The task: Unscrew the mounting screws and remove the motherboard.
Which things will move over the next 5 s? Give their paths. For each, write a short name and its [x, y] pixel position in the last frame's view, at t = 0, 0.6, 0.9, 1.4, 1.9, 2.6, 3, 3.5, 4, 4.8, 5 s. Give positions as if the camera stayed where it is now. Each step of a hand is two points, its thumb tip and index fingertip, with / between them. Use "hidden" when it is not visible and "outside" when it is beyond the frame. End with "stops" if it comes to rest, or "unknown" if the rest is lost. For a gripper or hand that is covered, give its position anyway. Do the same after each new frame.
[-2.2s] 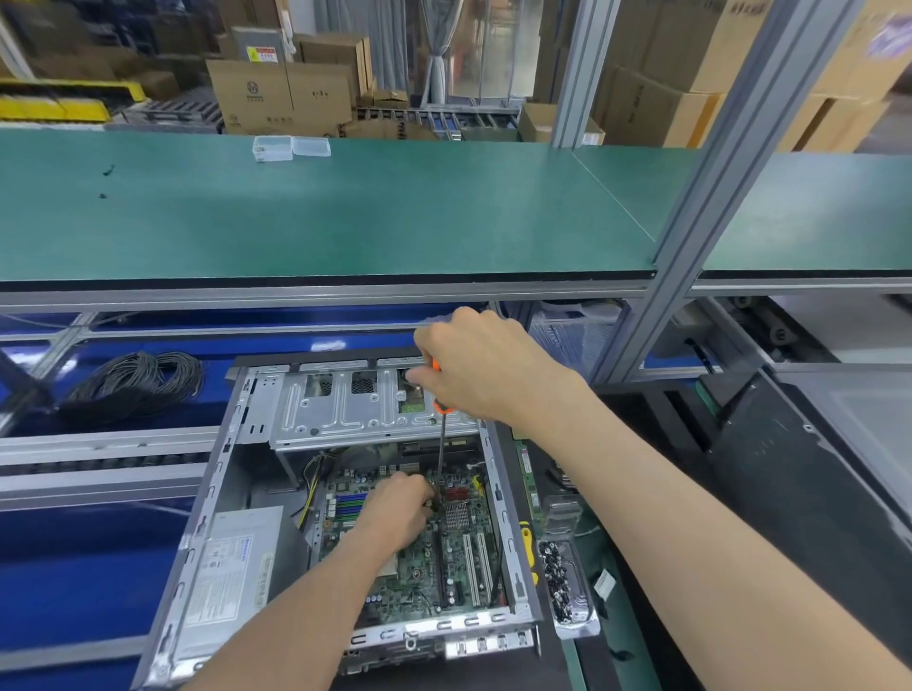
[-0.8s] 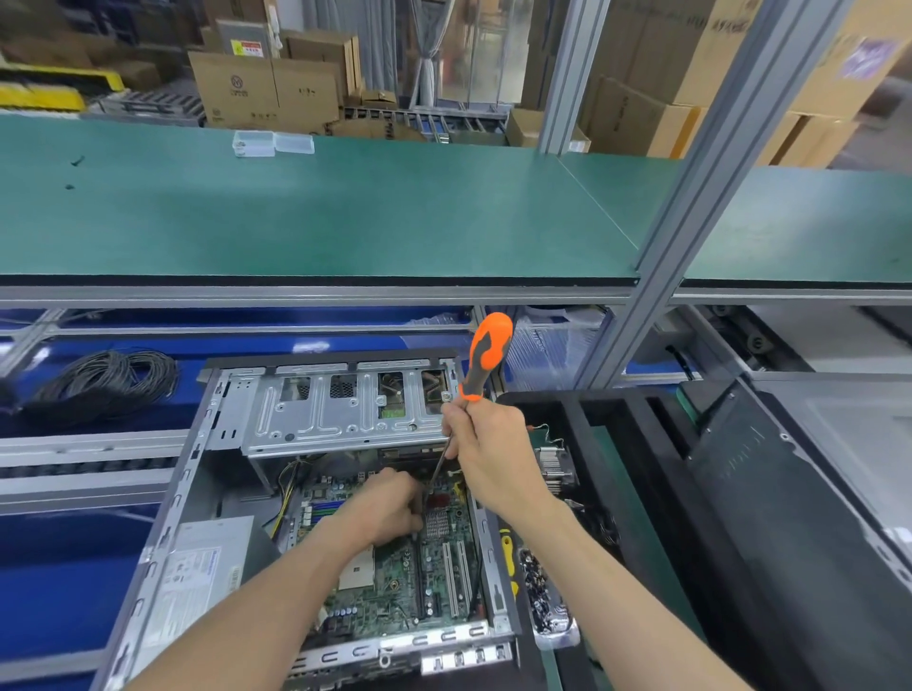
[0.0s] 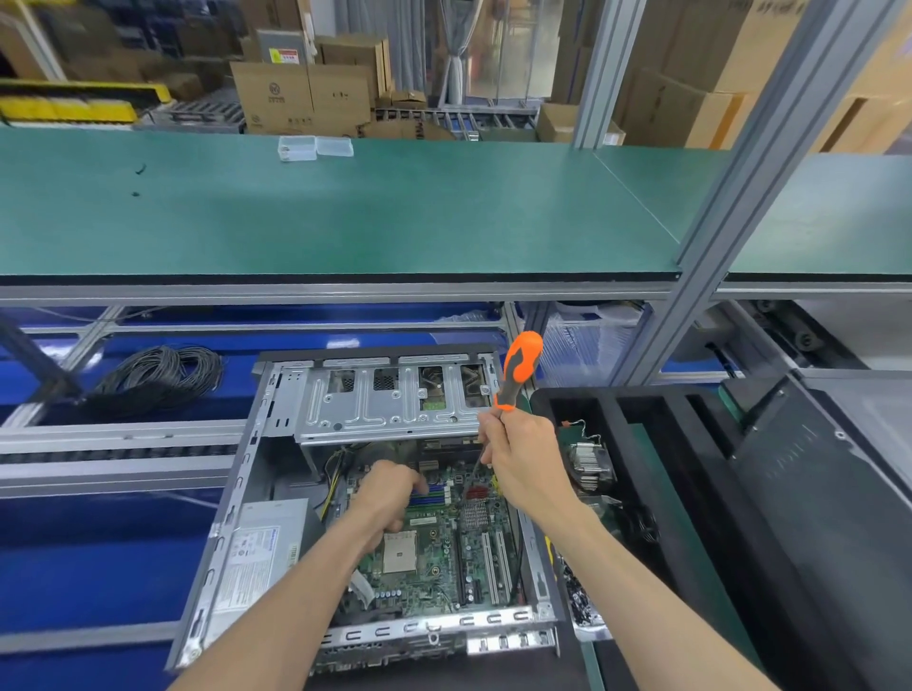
orange and black screwdriver: [510, 390] [522, 354] [529, 350] [516, 384] [515, 388] [516, 388] [513, 388] [511, 386] [510, 386] [512, 389] [516, 393]
left hand: [410, 488]/[419, 492] [463, 486]/[432, 512] [428, 466]/[407, 484] [500, 469]/[502, 462] [499, 473]/[506, 467] [500, 471]/[506, 466] [498, 471]/[505, 467] [499, 470]/[507, 465] [493, 469]/[505, 467] [497, 468]/[506, 464] [501, 467]/[509, 468]
right hand: [488, 409]/[489, 439] [489, 379]/[483, 416] [502, 372]/[502, 406] [499, 402]/[504, 424] [497, 407]/[503, 429] [499, 407]/[507, 430] [498, 405]/[506, 431] [495, 406]/[503, 431] [495, 406]/[498, 425] [494, 407]/[501, 427] [493, 411]/[504, 437]

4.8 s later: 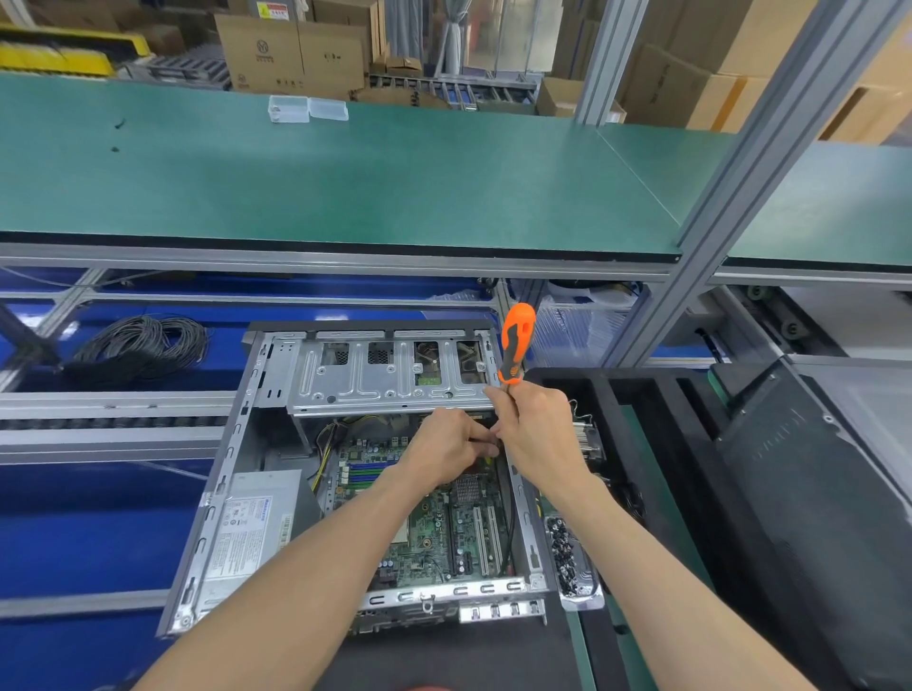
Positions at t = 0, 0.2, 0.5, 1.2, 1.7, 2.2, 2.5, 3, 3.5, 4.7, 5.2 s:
orange and black screwdriver: [512, 365] [516, 369] [521, 357] [487, 376] [504, 377] [504, 381] [512, 387] [501, 381] [500, 373] [505, 383] [507, 382]
left hand: [492, 444]/[501, 440] [496, 443]/[504, 444] [493, 443]/[500, 452] [495, 447]/[496, 449] [499, 448]/[497, 442] [490, 457]/[485, 458] [490, 459]/[484, 458] [478, 466]/[474, 465] [474, 482]/[478, 470] [474, 485]/[488, 472] [473, 484]/[489, 469]
right hand: [493, 382]/[499, 403] [492, 387]/[502, 412] [496, 354]/[521, 330] [461, 342]/[478, 330] [483, 338]/[493, 335] [512, 357]/[494, 354] [481, 338]/[514, 341] [502, 357]/[491, 347] [494, 376]/[484, 359] [517, 372]/[492, 372] [517, 373]/[483, 369]

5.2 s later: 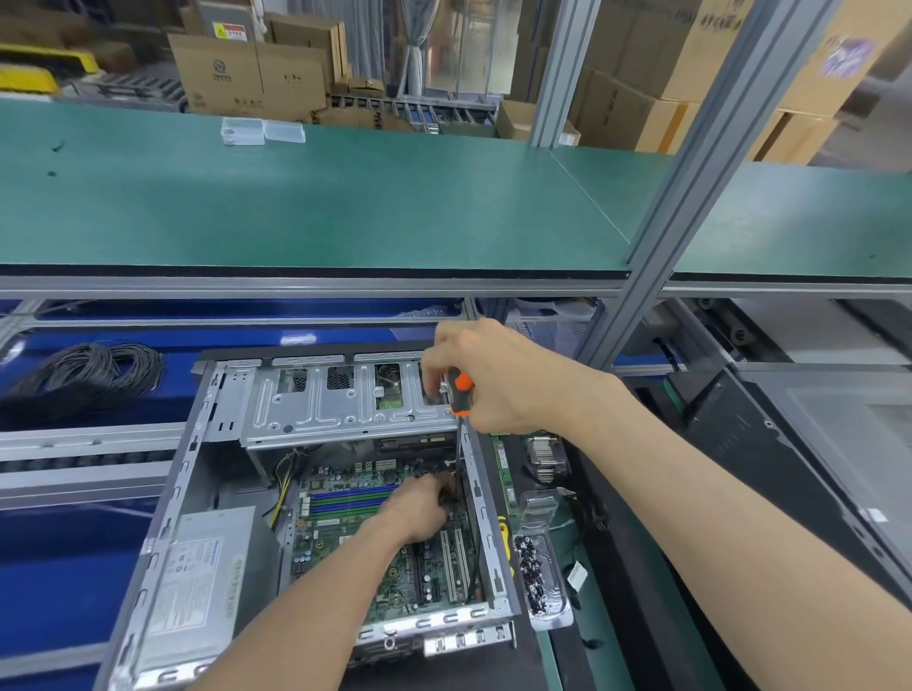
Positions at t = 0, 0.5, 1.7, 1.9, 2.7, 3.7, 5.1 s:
orange and black screwdriver: [462, 406] [459, 396] [462, 408] [452, 408] [452, 405] [454, 407] [450, 356]
left hand: [439, 507]/[455, 489] [437, 507]/[454, 488] [453, 500]/[443, 490] [455, 500]/[441, 490] [457, 497]/[441, 486] [454, 499]/[441, 491] [384, 471]/[375, 477]
right hand: [471, 397]/[437, 394] [440, 394]/[447, 375] [442, 363]/[452, 353] [459, 401]/[430, 397] [457, 392]/[432, 391] [458, 409]/[428, 390] [430, 365]/[444, 382]

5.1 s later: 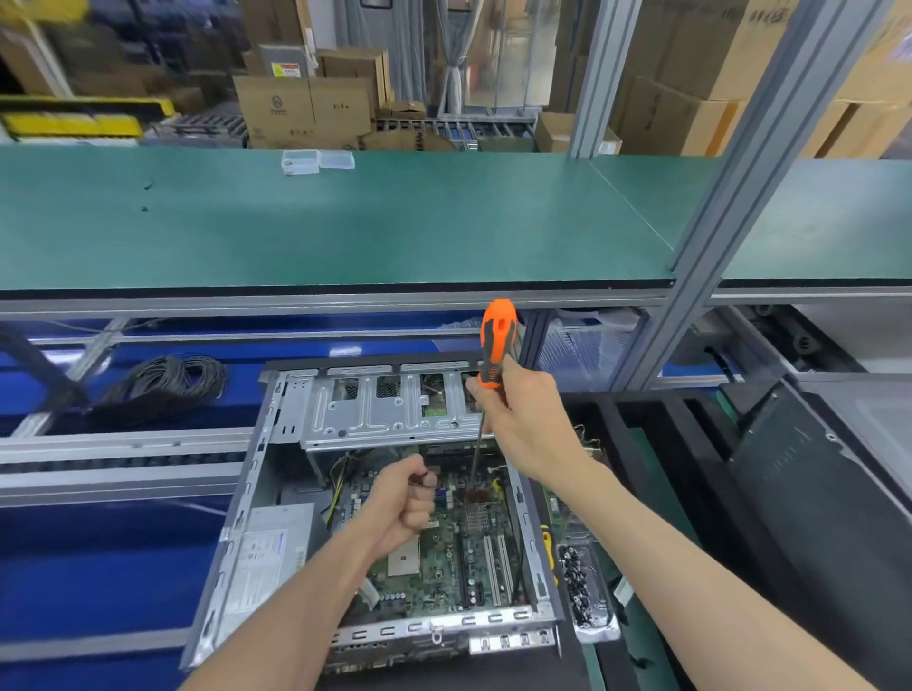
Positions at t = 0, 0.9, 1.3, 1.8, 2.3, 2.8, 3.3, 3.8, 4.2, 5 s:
orange and black screwdriver: [492, 365] [564, 298] [707, 297] [759, 430] [738, 463] [732, 432] [659, 292] [411, 368] [332, 389] [288, 454]
left hand: [429, 475]/[421, 480] [432, 434]/[452, 435] [527, 432]/[526, 461] [601, 508]/[612, 541] [588, 514]/[616, 550] [635, 514]/[655, 541] [594, 428]/[626, 454] [404, 490]/[425, 496] [349, 511]/[366, 518] [340, 537]/[337, 537]
right hand: [473, 373]/[486, 389] [531, 312]/[539, 338] [674, 309]/[681, 338] [736, 432]/[750, 457] [718, 467]/[732, 488] [705, 438]/[725, 463] [633, 306]/[651, 335] [386, 388]/[406, 387] [292, 419]/[311, 362] [265, 465]/[255, 402]

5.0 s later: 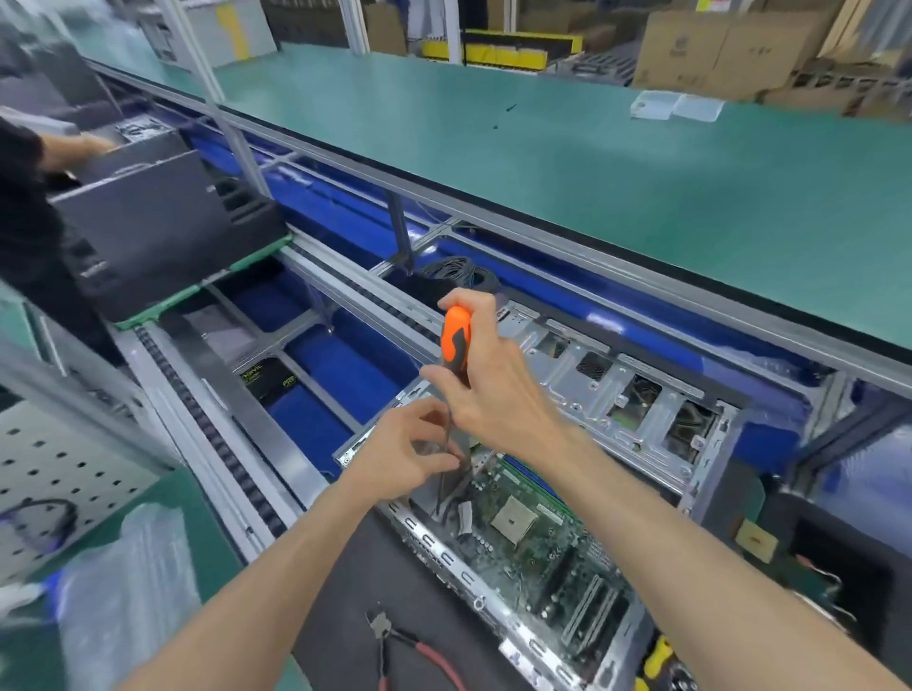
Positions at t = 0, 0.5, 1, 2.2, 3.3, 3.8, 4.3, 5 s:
orange and black screwdriver: [455, 365] [440, 373] [426, 388] [408, 387] [409, 388] [406, 389] [408, 407] [408, 416]
left hand: [461, 460]/[458, 458] [456, 464]/[452, 443] [447, 477]/[459, 456] [441, 478]/[434, 468] [442, 474]/[434, 478] [440, 473]/[431, 471] [441, 475]/[436, 463] [434, 478]/[437, 474]
right hand: [427, 360]/[443, 304] [414, 376]/[428, 316] [386, 386]/[414, 355] [385, 382]/[402, 362] [385, 371]/[408, 350] [383, 368]/[405, 350] [374, 386]/[412, 360] [369, 391]/[390, 384]

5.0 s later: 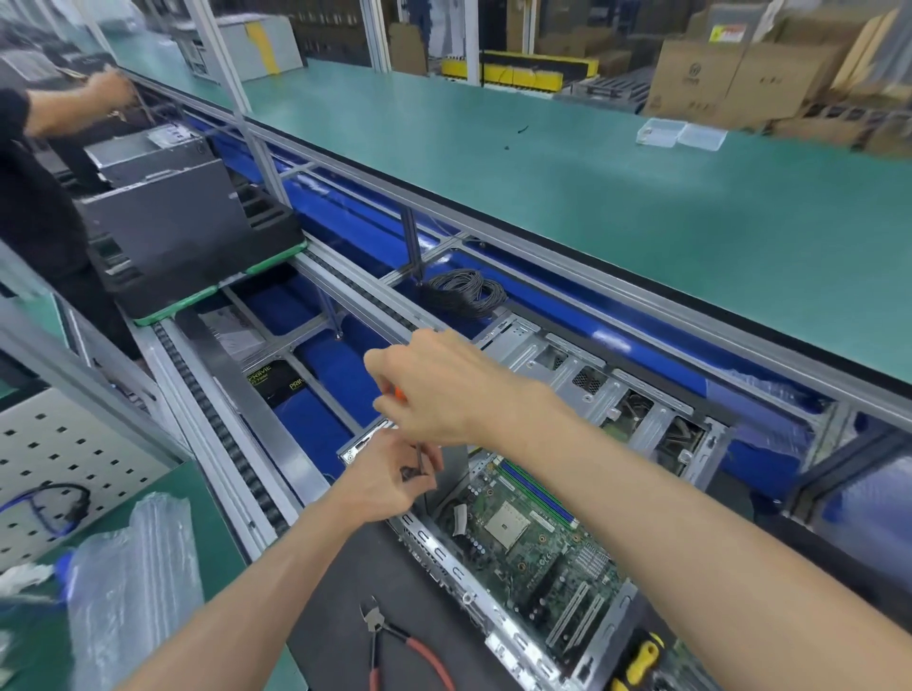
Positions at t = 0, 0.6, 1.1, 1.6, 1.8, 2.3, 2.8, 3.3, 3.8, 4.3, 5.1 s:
orange and black screwdriver: [410, 416] [413, 415] [410, 413] [408, 401] [413, 421] [410, 401] [419, 400] [419, 403] [410, 412] [409, 418] [449, 410]
left hand: [432, 478]/[435, 473] [431, 478]/[427, 484] [439, 475]/[443, 476] [426, 417]/[441, 407] [433, 430]/[421, 408] [433, 437]/[426, 417] [425, 429]/[438, 412] [428, 433]/[440, 419] [422, 450]/[444, 432] [429, 456]/[427, 443] [426, 480]/[427, 468]
right hand: [376, 389]/[395, 384] [417, 410]/[390, 409] [408, 413]/[386, 416] [384, 410]/[385, 399] [366, 371]/[400, 365] [377, 392]/[398, 388] [408, 411]/[404, 403] [423, 406]/[400, 401] [418, 416]/[394, 407] [405, 413]/[383, 400] [423, 454]/[436, 477]

